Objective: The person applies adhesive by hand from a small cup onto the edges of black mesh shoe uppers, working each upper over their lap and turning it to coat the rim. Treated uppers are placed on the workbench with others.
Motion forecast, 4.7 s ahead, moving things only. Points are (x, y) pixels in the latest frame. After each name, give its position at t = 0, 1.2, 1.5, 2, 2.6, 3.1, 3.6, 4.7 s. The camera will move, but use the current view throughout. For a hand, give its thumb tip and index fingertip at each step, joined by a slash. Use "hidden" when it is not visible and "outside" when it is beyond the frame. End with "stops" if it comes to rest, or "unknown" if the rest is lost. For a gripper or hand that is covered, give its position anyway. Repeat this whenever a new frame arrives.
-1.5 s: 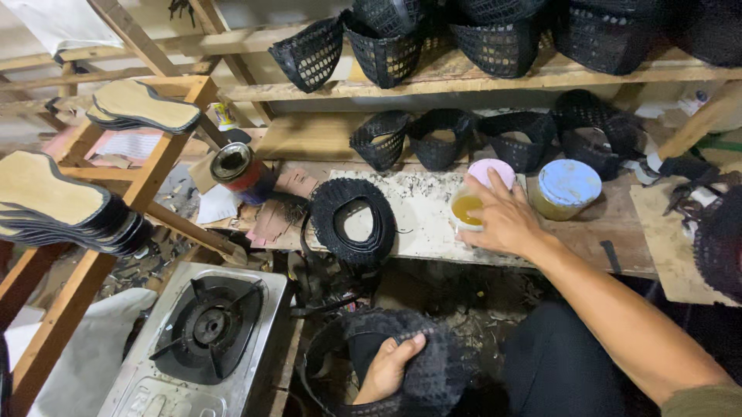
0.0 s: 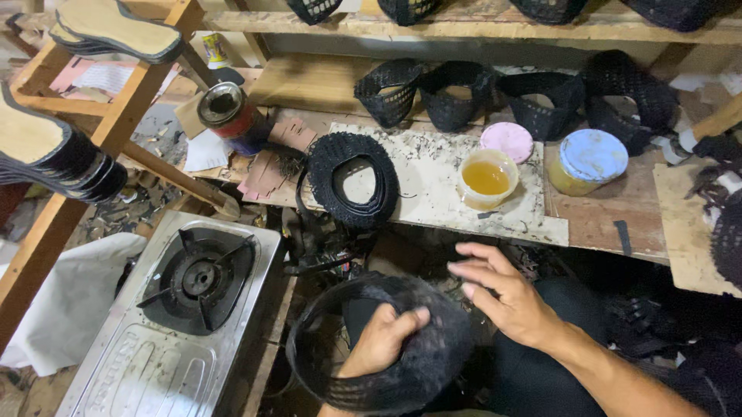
black mesh shoe upper: (380, 344) (382, 345) (385, 359) (375, 347) (359, 333) (390, 318) (400, 321) (409, 318)
left hand: (427, 312)/(438, 318) (434, 330)/(447, 310) (441, 356)/(455, 332) (431, 333)/(446, 310) (404, 301)/(408, 286) (393, 281)/(396, 290) (422, 304)/(438, 280) (425, 295)/(431, 277)
right hand: (466, 290)/(448, 267) (482, 319)/(457, 299) (477, 317)/(447, 311) (485, 327)/(462, 319) (478, 305)/(457, 302) (474, 204)/(486, 200) (460, 279)/(447, 255) (462, 303)/(445, 278)

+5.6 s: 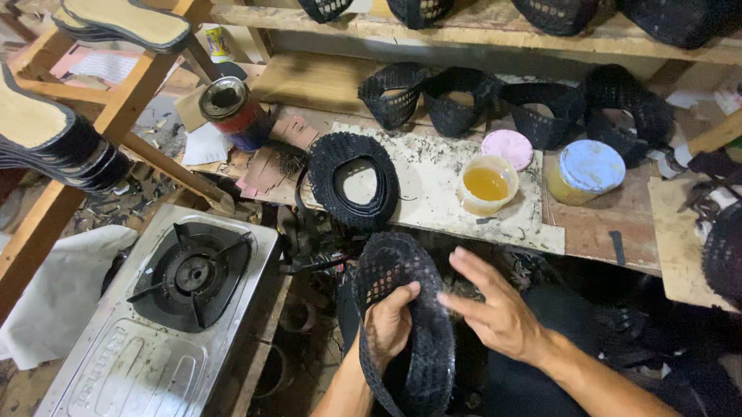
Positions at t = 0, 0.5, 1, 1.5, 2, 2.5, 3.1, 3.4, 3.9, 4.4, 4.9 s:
black mesh shoe upper: (406, 319) (384, 297) (360, 210) (330, 78) (322, 98) stops
black mesh shoe upper: (354, 180) (354, 180) (354, 180) (354, 180) (354, 180) (354, 180) (367, 317) (383, 330) (369, 322) (385, 324) (392, 313)
left hand: (413, 286)/(414, 270) (369, 264)/(376, 258) (367, 285)/(364, 266) (376, 289)/(376, 276) (377, 283)/(373, 261) (382, 240)/(371, 219) (415, 315)/(401, 318) (398, 296)/(392, 286) (392, 297)/(398, 321) (403, 290)/(410, 293) (413, 277)/(417, 268)
right hand: (469, 304)/(444, 292) (429, 372)/(457, 290) (410, 244)/(440, 187) (329, 99)/(366, 50) (431, 265)/(428, 238) (465, 329)/(461, 308) (458, 314)/(463, 273) (447, 323)/(447, 274) (461, 217)/(476, 179) (473, 279)/(468, 267) (470, 300)/(467, 273)

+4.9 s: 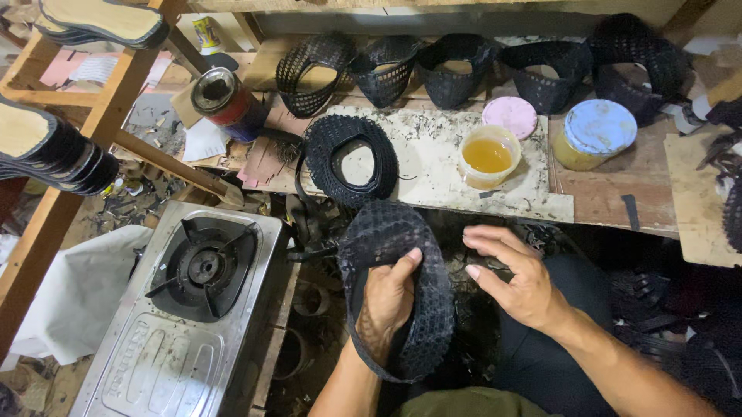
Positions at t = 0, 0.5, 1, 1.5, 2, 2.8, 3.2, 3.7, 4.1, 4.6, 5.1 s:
black mesh shoe upper: (397, 290) (388, 285) (388, 284) (391, 288) (371, 293) (428, 276) (642, 291) outside outside outside outside
black mesh shoe upper: (734, 214) (734, 214) (734, 214) (734, 214) (734, 214) (734, 214) (734, 214) outside outside (552, 294) (528, 278)
left hand: (414, 253)/(418, 243) (400, 240)/(412, 243) (396, 240)/(407, 236) (401, 244)/(408, 239) (383, 254)/(394, 262) (440, 286)/(441, 263) (541, 313)/(550, 298) outside (618, 318)/(607, 329) (511, 340)/(495, 344) (509, 336)/(505, 352)
right hand: (473, 271)/(468, 245) (458, 287)/(453, 258) (453, 291)/(449, 260) (456, 288)/(453, 259) (454, 302)/(455, 271) (497, 354)/(529, 305) (678, 386)/outside outside outside (636, 300)/(655, 262) (620, 299)/(623, 262)

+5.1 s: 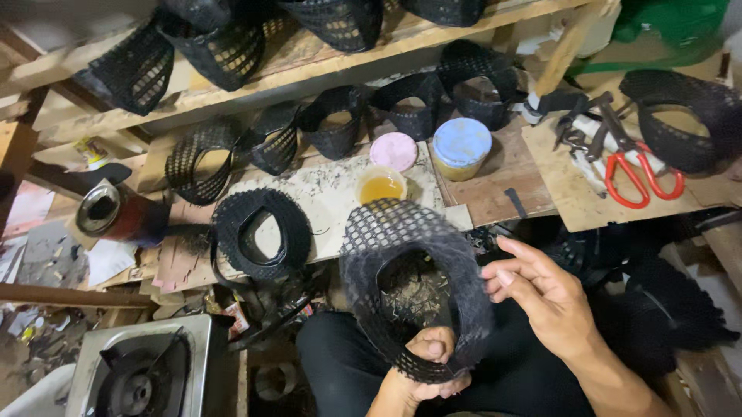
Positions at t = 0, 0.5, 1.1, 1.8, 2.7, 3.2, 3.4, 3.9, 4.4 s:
black mesh shoe upper: (415, 290) (432, 322) (356, 348) (360, 341) (365, 331) (357, 336) (351, 337) (359, 335) (361, 321)
left hand: (435, 345)/(438, 362) (449, 368)/(448, 353) (361, 318)/(361, 330) (357, 304)/(358, 280) (350, 292)/(352, 276) (356, 301)/(368, 313) (350, 299)/(360, 312) (360, 292)/(373, 304) (354, 283)/(367, 283)
right hand: (506, 278)/(501, 243) (451, 303)/(453, 252) (371, 222)/(373, 184) (399, 325)/(373, 300) (397, 322)/(378, 281) (373, 212)/(385, 197) (378, 279)/(362, 257) (406, 296)/(376, 295) (400, 293)/(372, 297)

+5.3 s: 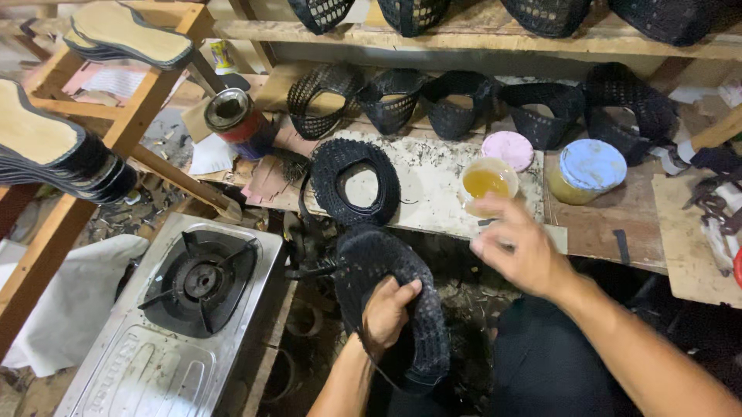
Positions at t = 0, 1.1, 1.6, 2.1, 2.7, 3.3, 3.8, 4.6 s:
black mesh shoe upper: (392, 307) (403, 300) (378, 312) (385, 293) (407, 293) (395, 286) (392, 342) (396, 332)
left hand: (417, 284)/(416, 293) (436, 277)/(444, 274) (427, 294)/(430, 294) (408, 285)/(416, 287) (443, 303)/(455, 298) (425, 281)/(436, 276) (422, 300)/(427, 293) (414, 293)/(422, 286)
right hand: (480, 250)/(481, 245) (480, 310)/(459, 303) (467, 274)/(464, 243) (477, 214)/(485, 204) (478, 306)/(457, 280) (477, 317)/(457, 316) (450, 307)/(444, 254) (456, 309)/(429, 284)

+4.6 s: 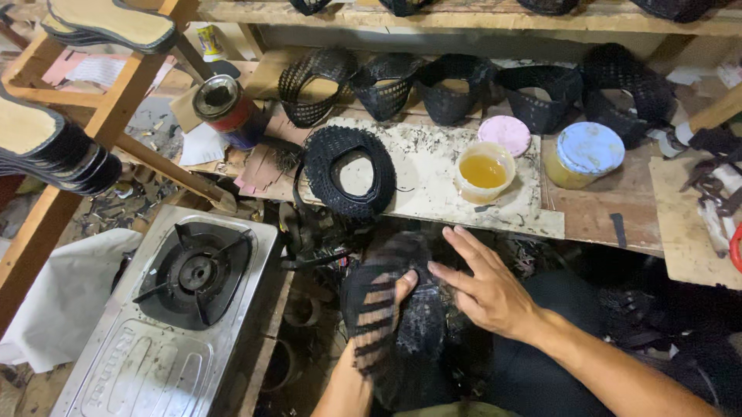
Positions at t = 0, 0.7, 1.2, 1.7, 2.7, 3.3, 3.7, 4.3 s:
black mesh shoe upper: (394, 319) (399, 278) (355, 314) (392, 326) (354, 306) (405, 299) (400, 291) (387, 302)
left hand: (412, 279)/(420, 273) (393, 284)/(393, 286) (396, 274)/(403, 274) (420, 275)/(435, 277) (348, 241)/(362, 236) (404, 241)/(414, 240) (389, 227)/(402, 220) (396, 248)/(413, 247)
right hand: (454, 295)/(427, 270) (474, 210)/(469, 185) (470, 243)/(471, 242) (474, 299)/(443, 284) (471, 196)/(486, 184) (459, 269)/(435, 245) (458, 271)/(431, 265) (476, 200)/(481, 179)

